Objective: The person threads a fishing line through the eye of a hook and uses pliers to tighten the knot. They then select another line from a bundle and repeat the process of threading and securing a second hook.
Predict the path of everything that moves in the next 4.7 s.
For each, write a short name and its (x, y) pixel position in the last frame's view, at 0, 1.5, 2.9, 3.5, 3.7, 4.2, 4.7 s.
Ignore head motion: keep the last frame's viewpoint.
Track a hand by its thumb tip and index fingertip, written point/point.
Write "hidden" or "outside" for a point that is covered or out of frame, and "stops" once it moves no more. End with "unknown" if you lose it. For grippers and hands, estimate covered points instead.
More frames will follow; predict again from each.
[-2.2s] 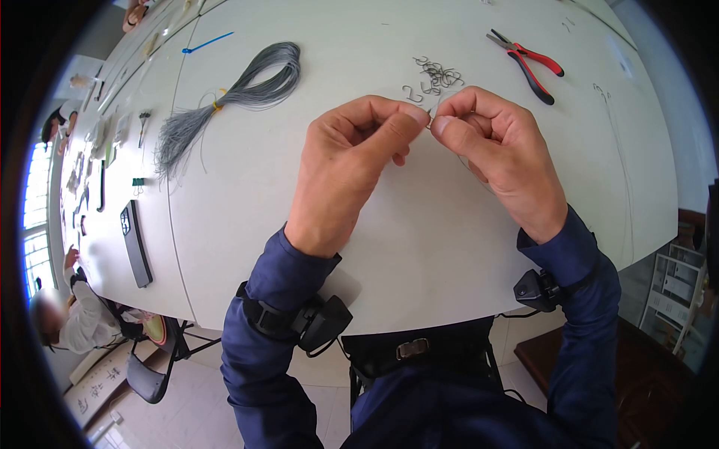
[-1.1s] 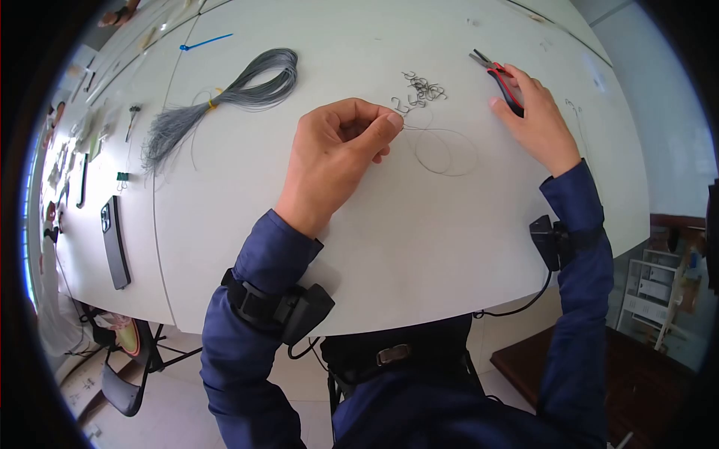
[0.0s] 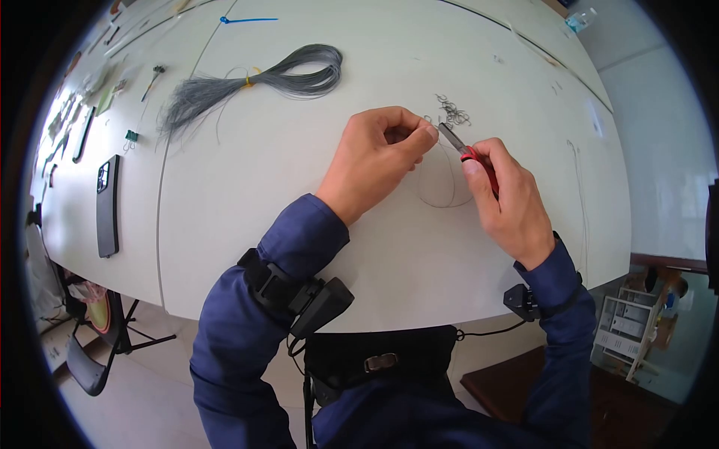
red and black pliers: (470, 156) (626, 170) (581, 165) (461, 164) (461, 165) (467, 152) (478, 128)
small metal fishing hook: (436, 132) (437, 135) (435, 126) (432, 127) (432, 126) (435, 125) (452, 139)
thin gray fishing line strand: (445, 182) (507, 126) (505, 156) (510, 159) (510, 158) (519, 159) (534, 157)
left hand: (436, 128)/(427, 142) (436, 134)/(427, 146) (423, 122)/(425, 133) (427, 124)/(422, 136) (427, 123)/(421, 135) (424, 117)/(427, 126) (443, 137)/(451, 143)
right hand: (468, 163)/(476, 160) (632, 158)/(622, 165) (588, 151)/(566, 152) (472, 149)/(447, 174) (464, 151)/(447, 179) (467, 148)/(451, 162) (465, 139)/(454, 131)

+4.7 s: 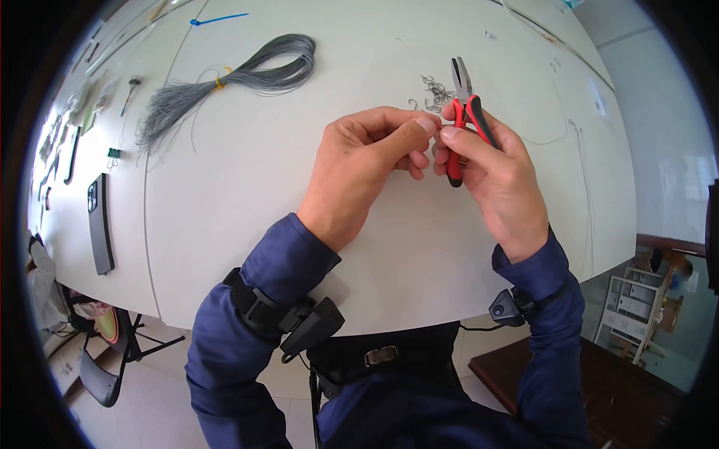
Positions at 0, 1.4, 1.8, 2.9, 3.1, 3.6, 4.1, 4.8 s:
red and black pliers: (465, 112) (473, 164) (458, 155) (449, 154) (454, 153) (432, 187) stops
small metal fishing hook: (437, 126) (428, 109) (429, 111) (422, 113) (418, 111) (422, 111) (425, 117) (408, 110)
thin gray fishing line strand: (532, 143) (511, 131) (510, 133) (500, 131) (501, 130) (513, 132) (512, 131) (539, 126)
left hand: (425, 124)/(436, 130) (409, 116)/(407, 111) (410, 118)/(406, 112) (415, 117)/(403, 117) (407, 107)/(403, 116) (404, 102)/(414, 118) (406, 109)/(429, 122) (396, 105)/(402, 116)
right hand: (451, 125)/(440, 116) (483, 158)/(456, 176) (459, 167)/(451, 168) (448, 167)/(447, 170) (450, 168)/(453, 165) (441, 178)/(454, 131) (437, 141)/(434, 144) (669, 172)/(658, 185)

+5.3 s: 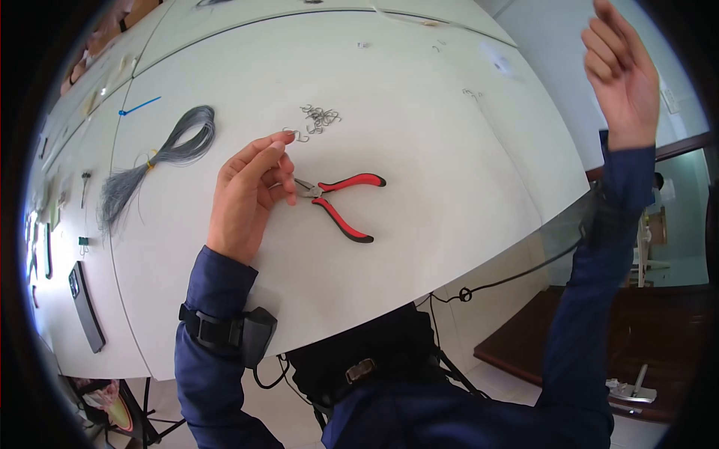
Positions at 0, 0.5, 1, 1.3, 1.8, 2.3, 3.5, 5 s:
small metal fishing hook: hidden hidden hidden (492, 90) (489, 94) (484, 95) (472, 91) (472, 91)
thin gray fishing line strand: hidden hidden hidden (532, 161) (527, 151) (502, 147) hidden hidden
left hand: (278, 144)/(294, 139) (263, 136)/(280, 139) (268, 140)/(286, 139) (265, 143)/(283, 138) (266, 143)/(284, 138) (269, 141)/(287, 139) (172, 156)/(157, 134) (174, 156)/(160, 131)

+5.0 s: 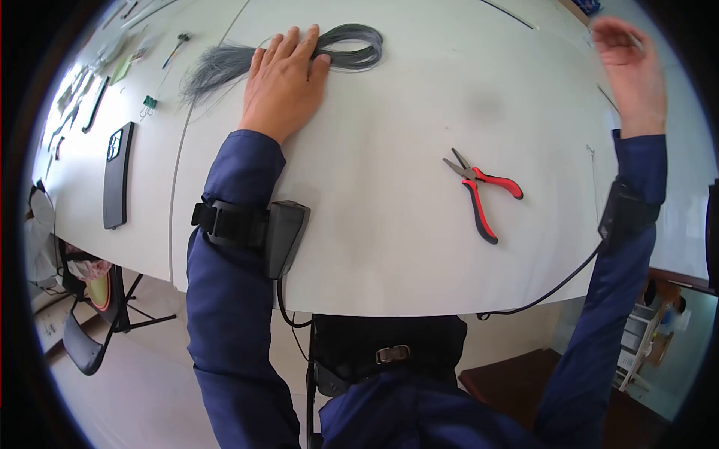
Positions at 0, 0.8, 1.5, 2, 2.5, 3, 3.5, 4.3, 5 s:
thin gray fishing line strand: hidden (497, 117) (603, 197) (601, 212) (593, 214) (588, 214) (587, 204) stops
small metal fishing hook: hidden hidden hidden (474, 109) (468, 102) (448, 95) (475, 110) (487, 125) (493, 116)
left hand: (321, 58)/(313, 26) (446, 56)/(444, 75) (525, 100)/(513, 109) (467, 107)/(479, 100) (464, 102)/(456, 100) (449, 92)/(444, 91) (472, 107)/(470, 108) (486, 120)/(483, 125) (485, 109)/(487, 116)
right hand: (628, 24)/(622, 20) (552, 170)/(554, 172) (522, 126)/(502, 116) (540, 117)/(524, 120) (514, 122)/(502, 124) (489, 152)/(484, 145) (499, 119)/(490, 124) (497, 125)/(489, 128) (502, 119)/(482, 130)

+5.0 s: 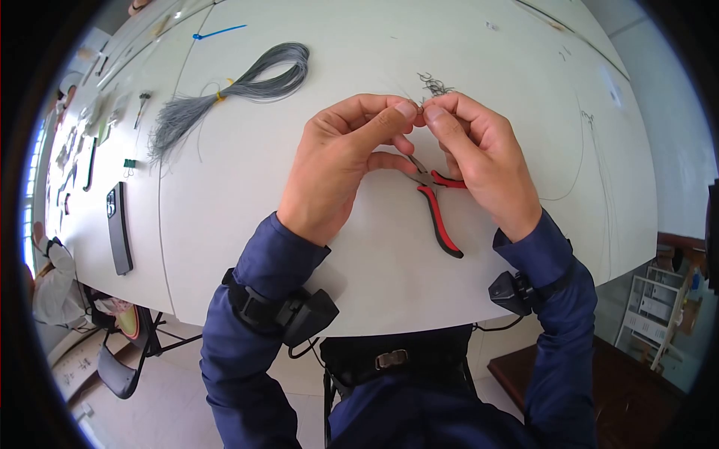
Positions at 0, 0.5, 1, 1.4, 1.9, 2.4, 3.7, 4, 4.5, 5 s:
red and black pliers: (431, 186) (431, 186) (431, 186) (431, 186) (431, 186) (431, 186) (431, 186) (431, 186) (491, 161) (534, 138)
thin gray fishing line strand: (563, 198) (563, 197) (564, 201) (563, 199) (567, 193) (567, 194) (446, 121) (340, 179) (388, 276) (439, 264)
small metal fishing hook: (419, 110) (418, 118) (424, 117) (419, 116) (414, 115) (422, 132) (330, 123) (313, 178) (295, 257) (362, 244)
left hand: (403, 105)/(415, 112) (410, 103)/(418, 121) (409, 110)/(420, 121) (409, 112)/(418, 123) (416, 108)/(408, 128) (428, 136)/(416, 154) (318, 122)/(327, 137) (119, 210)/(128, 194) (281, 260)/(293, 261) (353, 233)/(357, 242)
right hand: (433, 110)/(419, 127) (425, 123)/(415, 137) (431, 120)/(420, 137) (423, 128)/(416, 144) (448, 108)/(438, 87) (433, 132)/(429, 131) (584, 91)/(553, 66) (616, 146)/(592, 119) (485, 174)/(496, 153) (548, 132)/(551, 118)

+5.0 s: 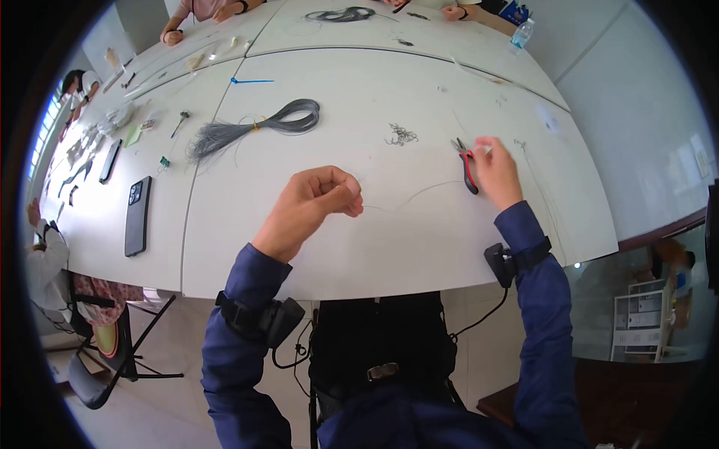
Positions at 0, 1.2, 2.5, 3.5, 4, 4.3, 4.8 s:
thin gray fishing line strand: (404, 203) (387, 183) (395, 208) (397, 214) (398, 217) stops
small metal fishing hook: (359, 192) (374, 151) (379, 165) (382, 165) (382, 160) (382, 159) (376, 146)
left hand: (356, 182)/(356, 195) (367, 155)/(364, 156) (367, 169)/(366, 166) (371, 169)/(374, 163) (374, 163)/(375, 159) (373, 163)/(373, 159) (369, 150)/(368, 149)
right hand: (477, 149)/(480, 142) (404, 150)/(397, 130) (395, 166)/(395, 166) (389, 164)/(391, 170) (389, 162)/(390, 169) (396, 151)/(394, 158) (384, 160)/(387, 161)

